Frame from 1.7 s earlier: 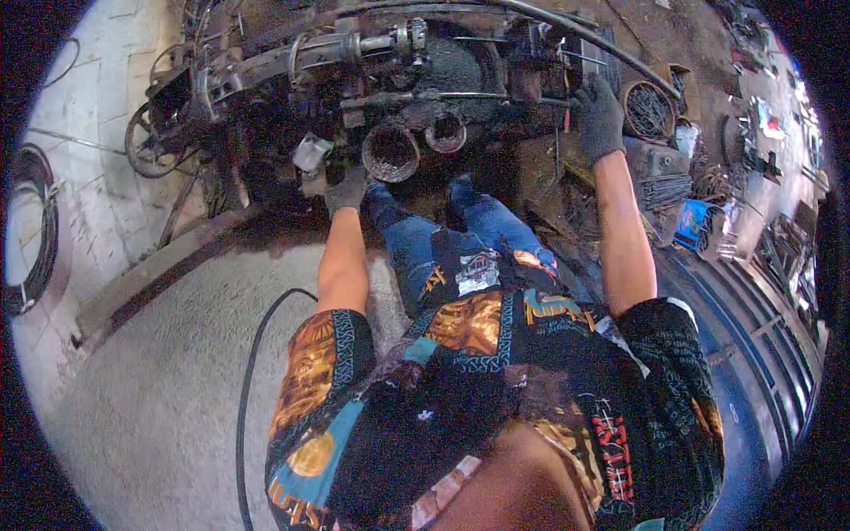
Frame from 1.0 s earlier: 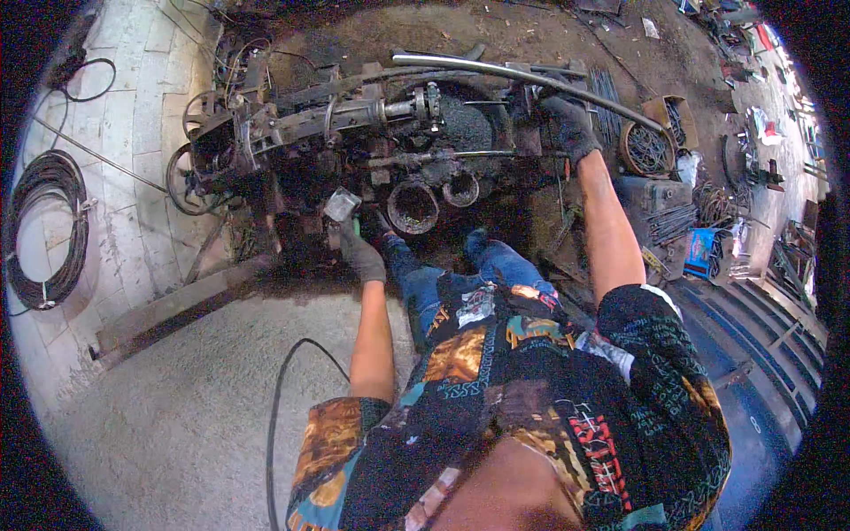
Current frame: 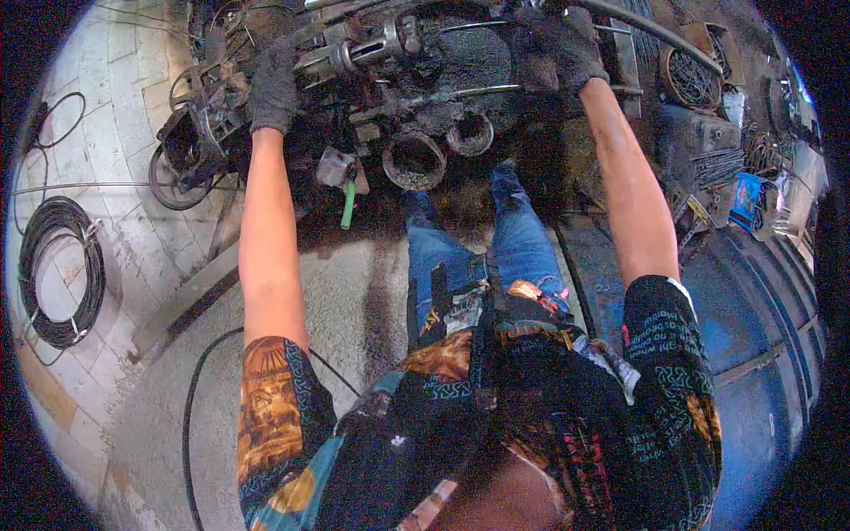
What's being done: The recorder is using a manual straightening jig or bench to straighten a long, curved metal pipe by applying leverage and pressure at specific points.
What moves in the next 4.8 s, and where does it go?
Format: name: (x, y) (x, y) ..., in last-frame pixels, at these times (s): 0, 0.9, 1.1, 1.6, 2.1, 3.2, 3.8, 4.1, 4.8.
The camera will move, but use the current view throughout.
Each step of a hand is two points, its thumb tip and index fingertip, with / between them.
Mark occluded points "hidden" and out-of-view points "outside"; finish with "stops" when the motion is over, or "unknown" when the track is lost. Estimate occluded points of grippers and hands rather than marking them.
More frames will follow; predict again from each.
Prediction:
long shiny metal pipe: (571, 3) (529, 7) (510, 10) (512, 12) (512, 4) (501, 6) (532, 2) (516, 9) (538, 16)
dark sliding vise carriage: (539, 50) (521, 57) (530, 62) (527, 58) (532, 51) (541, 46) stops
left hand: (287, 63)/(291, 42) (287, 57)/(289, 35) (287, 58)/(288, 36) (287, 57)/(282, 43) (290, 58)/(289, 50) (289, 57)/(285, 46) (315, 59)/(313, 48) (291, 52)/(288, 44) (288, 55)/(284, 45)
right hand: (517, 4)/outside (506, 14)/outside (516, 37)/(517, 41) (508, 16)/outside (516, 52)/(546, 51) (511, 18)/(523, 11) (548, 64)/(578, 36) (516, 36)/(525, 17) (505, 17)/outside

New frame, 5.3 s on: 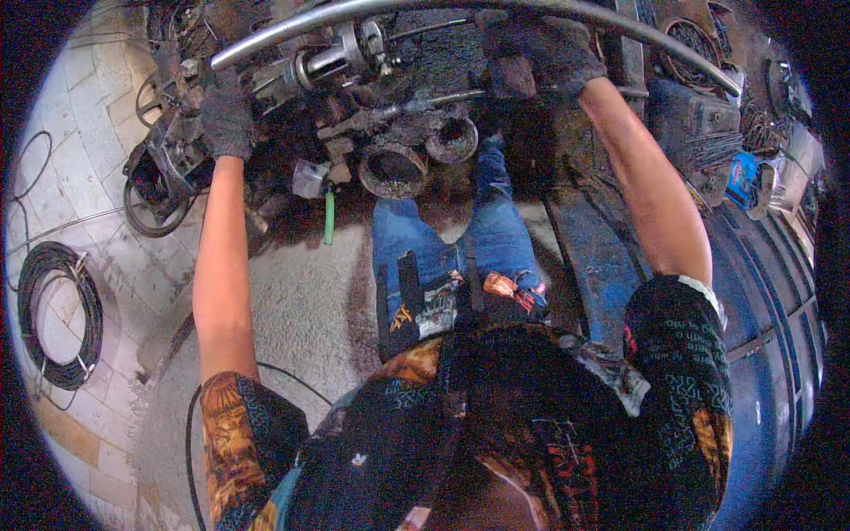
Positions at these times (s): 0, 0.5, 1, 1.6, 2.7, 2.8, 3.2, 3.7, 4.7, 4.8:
long shiny metal pipe: (491, 1) (479, 1) (486, 12) (480, 11) (483, 2) (472, 1) (482, 5) outside outside outside
dark sliding vise carriage: (510, 56) (504, 56) (514, 63) (506, 63) (507, 57) (496, 58) (506, 61) (485, 54) stops
right hand: (478, 12)/outside (484, 19)/outside (505, 49)/(495, 46) (500, 49)/(489, 48) (480, 15)/outside (482, 14)/outside (503, 52)/(498, 41) (458, 6)/outside (508, 6)/outside (471, 18)/(483, 1)

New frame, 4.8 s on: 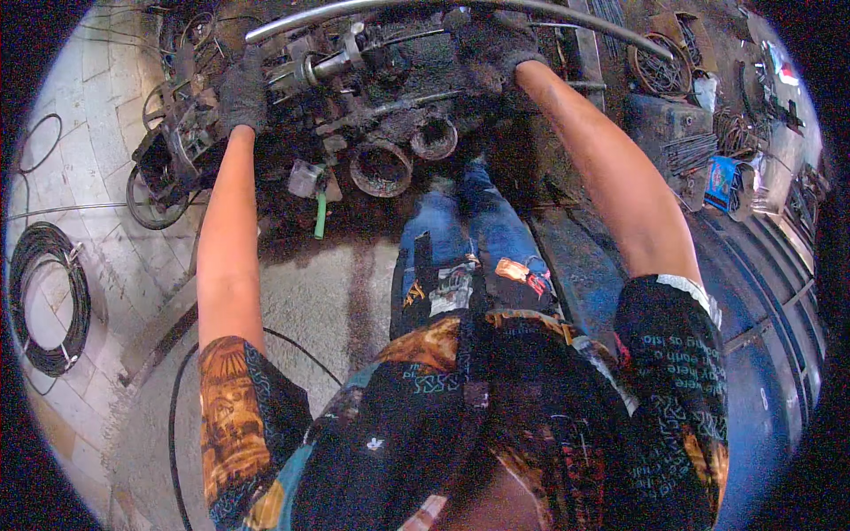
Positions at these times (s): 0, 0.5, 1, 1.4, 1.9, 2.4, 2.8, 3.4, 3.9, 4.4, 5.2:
long shiny metal pipe: (474, 1) outside (417, 18) (400, 39) (408, 45) (420, 58) (412, 48) (412, 28) (469, 16) (454, 18) (409, 25)
dark sliding vise carriage: (483, 58) (475, 48) (438, 67) (422, 81) (435, 81) (443, 89) (444, 86) (436, 73) (445, 74) (438, 75) (416, 79)
left hand: (248, 61)/(249, 66) (249, 64)/(243, 53) (223, 87)/(221, 91) (224, 103)/(218, 101) (218, 116)/(215, 102) (217, 121)/(211, 108) (214, 120)/(209, 109) (224, 98)/(217, 90) (227, 93)/(223, 83) (222, 92)/(219, 94) (213, 88)/(192, 76)
right hand: (468, 35)/(478, 21) (456, 9)/outside (413, 50)/(421, 33) (406, 75)/(412, 67) (413, 30)/outside (432, 26)/(433, 9) (439, 26)/(440, 8) (429, 31)/(437, 8) (410, 52)/(414, 33) unknown

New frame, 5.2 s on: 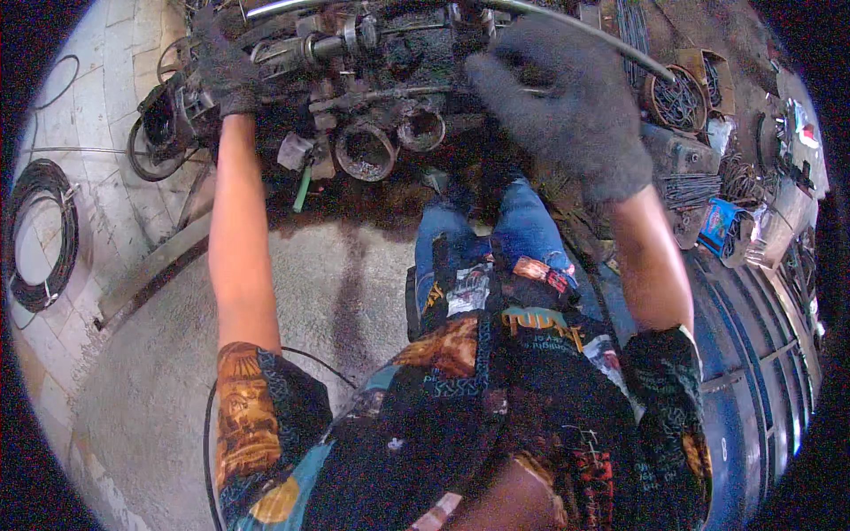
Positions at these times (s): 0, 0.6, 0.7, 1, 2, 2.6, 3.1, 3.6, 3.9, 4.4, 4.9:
long shiny metal pipe: (485, 1) outside outside (496, 0) outside outside outside outside outside (492, 10) (506, 1)
green-handled lever: (301, 190) (301, 190) (301, 190) (301, 190) (304, 180) (324, 158) hidden hidden hidden hidden hidden
left hand: (251, 32)/(234, 15) outside outside outside (309, 169)/(287, 172) (335, 175)/(334, 164) (256, 108)/(255, 92) outside outside outside (269, 14)/(253, 5)
right hand: (481, 59)/(511, 31) (535, 25)/(555, 22) (535, 25)/(555, 21) (551, 24)/(571, 28) (528, 13)/(545, 10) (524, 2)/(544, 11) (514, 14)/(526, 9) (518, 18)/(518, 0) (578, 62)/(598, 51) (592, 69)/(607, 62) (554, 86)/(579, 55)

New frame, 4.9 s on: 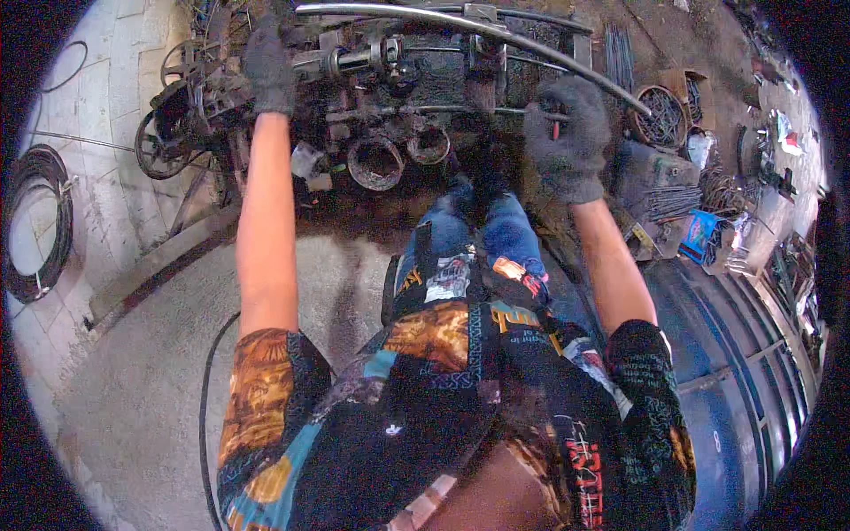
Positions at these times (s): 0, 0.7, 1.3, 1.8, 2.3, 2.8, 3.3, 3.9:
long shiny metal pipe: (485, 29) (529, 41) (496, 23) (527, 28) (476, 21) (479, 39) (521, 48) (555, 58)
green-handled lever: hidden hidden hidden hidden hidden hidden (350, 177) (327, 175)
dark sliding vise carriage: (483, 74) (504, 85) (499, 76) (502, 77) (473, 74) (478, 86) (501, 86) (496, 82)
left hand: (287, 27)/(272, 17) (305, 50)/(292, 53) (300, 49)/(286, 57) (307, 42)/(292, 43) (272, 55)/(257, 57) (283, 58)/(270, 65) (330, 179)/(346, 160) (314, 169)/(323, 155)
right hand: (522, 99)/(544, 73) (487, 58)/(495, 59) (484, 51)/(483, 56) (480, 60)/(483, 40) (444, 52)/(448, 32) (454, 60)/(458, 42) (473, 54)/(484, 35) (471, 38)/(490, 19)

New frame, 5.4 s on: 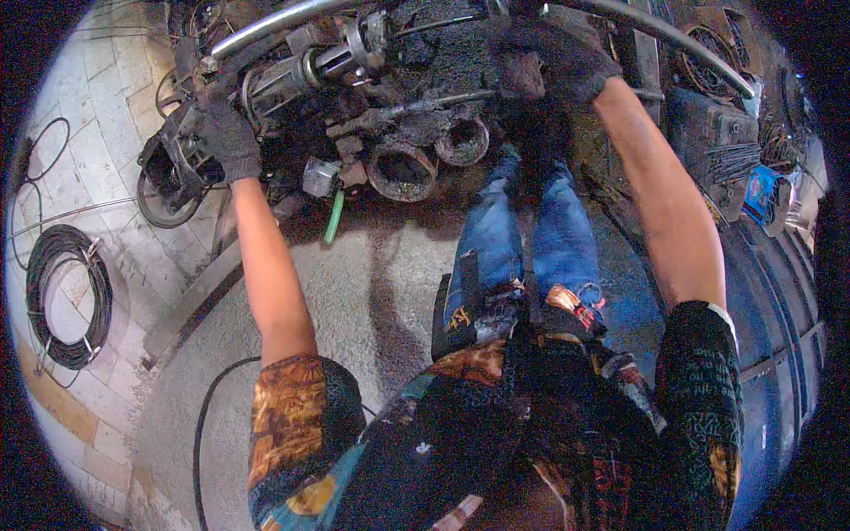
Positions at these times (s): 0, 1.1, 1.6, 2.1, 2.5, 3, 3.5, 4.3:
long shiny metal pipe: (545, 0) (492, 38) (504, 48) (494, 48) (496, 50) (499, 52) (495, 50) outside
dark sliding vise carriage: (521, 56) (514, 85) (539, 100) (529, 101) (534, 104) (537, 106) (537, 107) (519, 52)
left hand: (232, 104)/(220, 90) (243, 108)/(234, 90) (238, 111)/(234, 96) (243, 112)/(236, 96) (246, 119)/(236, 102) (246, 119)/(236, 100) (243, 119)/(236, 98) (248, 81)/(244, 60)
right hand: outside (530, 91)/(527, 69) (539, 101)/(539, 80) (538, 104)/(540, 82) (536, 104)/(538, 83) (536, 100)/(539, 78) (532, 93)/(536, 70) (523, 29)/(531, 0)

